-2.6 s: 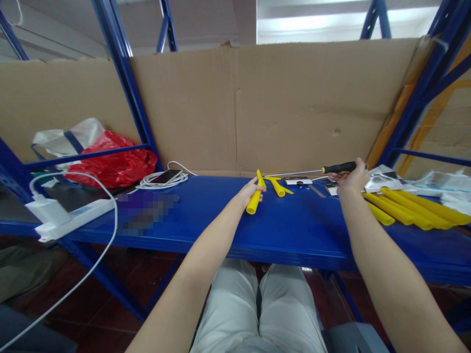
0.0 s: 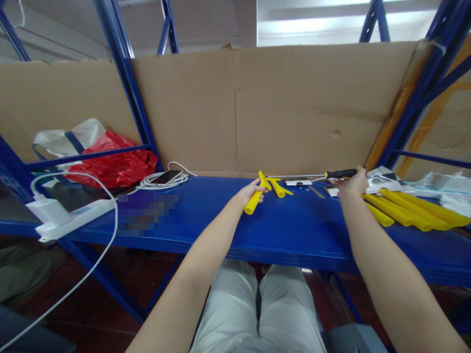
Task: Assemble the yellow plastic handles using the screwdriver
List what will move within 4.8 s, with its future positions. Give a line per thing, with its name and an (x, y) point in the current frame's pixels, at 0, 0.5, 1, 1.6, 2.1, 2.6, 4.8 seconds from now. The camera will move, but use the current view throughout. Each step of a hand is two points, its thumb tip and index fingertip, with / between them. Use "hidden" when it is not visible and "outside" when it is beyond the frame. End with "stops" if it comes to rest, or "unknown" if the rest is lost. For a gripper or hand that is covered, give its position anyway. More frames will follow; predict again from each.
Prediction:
left hand: (265, 189)/(262, 177) (266, 189)/(263, 177) (264, 190)/(264, 177) (264, 190)/(263, 177) (263, 189)/(261, 178) (263, 190)/(260, 178) (259, 190)/(252, 176)
right hand: (357, 169)/(353, 170) (357, 168)/(353, 169) (356, 168)/(353, 169) (361, 164)/(359, 165) stops

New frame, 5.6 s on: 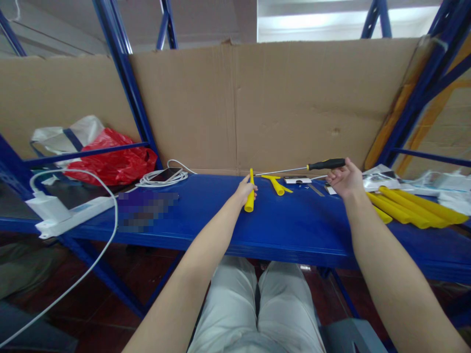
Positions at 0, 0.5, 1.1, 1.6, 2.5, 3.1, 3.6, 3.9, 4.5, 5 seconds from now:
right hand: (346, 153)/(341, 166) (344, 157)/(340, 168) (341, 153)/(339, 167) (340, 156)/(338, 166) (338, 154)/(340, 166) (339, 153)/(340, 166) (335, 155)/(337, 165) stops

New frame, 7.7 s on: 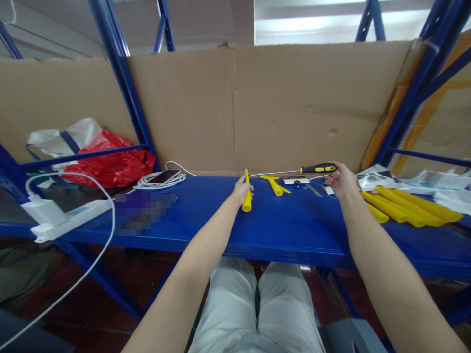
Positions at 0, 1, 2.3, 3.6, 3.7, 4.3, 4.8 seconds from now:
long screwdriver with black and yellow grip: hidden (301, 169) (303, 169) (304, 169) (304, 169) (308, 171) (296, 181)

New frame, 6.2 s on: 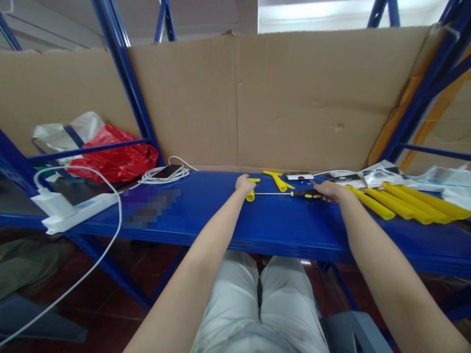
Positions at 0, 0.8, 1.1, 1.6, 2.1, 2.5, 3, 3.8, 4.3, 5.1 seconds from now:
black and white packaging card: (299, 176) (299, 176) (305, 166) (308, 162) (289, 167) (265, 182) (264, 181) (269, 181) (266, 181) (264, 176)
left hand: (253, 186)/(248, 176) (240, 175)/(240, 167) (240, 175)/(240, 167) (242, 179)/(243, 171) (250, 178)/(253, 178) (257, 177)/(259, 181) (251, 171)/(253, 178) (266, 181)/(270, 166) (266, 178)/(264, 182) (253, 176)/(251, 180)
right hand: (311, 189)/(315, 192) (300, 180)/(307, 174) (304, 170)/(310, 171) (310, 161)/(320, 155) (292, 168)/(300, 162) (268, 183)/(273, 168) (267, 185)/(273, 178) (277, 178)/(266, 168) (271, 182)/(259, 170) (272, 182)/(276, 178)

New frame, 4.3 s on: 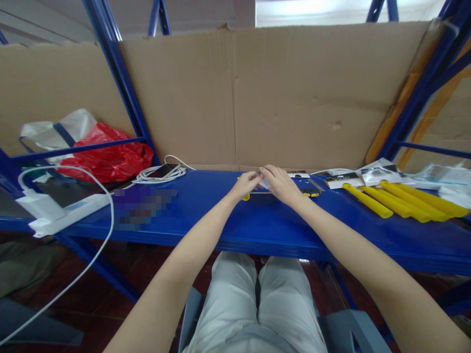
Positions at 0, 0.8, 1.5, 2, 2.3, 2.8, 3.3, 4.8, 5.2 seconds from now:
yellow T-shaped plastic handle: (246, 196) (246, 196) (246, 196) (246, 196) (246, 196) (248, 189) hidden (232, 179) (227, 178)
black and white packaging card: (263, 180) (262, 175) (258, 174) (260, 170) (259, 171) (262, 167) (261, 168) (260, 174) (259, 179)
left hand: (263, 177)/(262, 181) (250, 175)/(248, 179) (247, 176)/(248, 178) (249, 177)/(250, 178) (248, 181)/(250, 179) (252, 186)/(247, 179) unknown
right hand: (268, 181)/(257, 169) (270, 182)/(274, 177) (273, 180)/(271, 180) (274, 173)/(271, 174) (273, 173)/(273, 175) (276, 171)/(275, 172) (275, 171)/(275, 172) (271, 175)/(275, 178) (271, 178)/(274, 178)

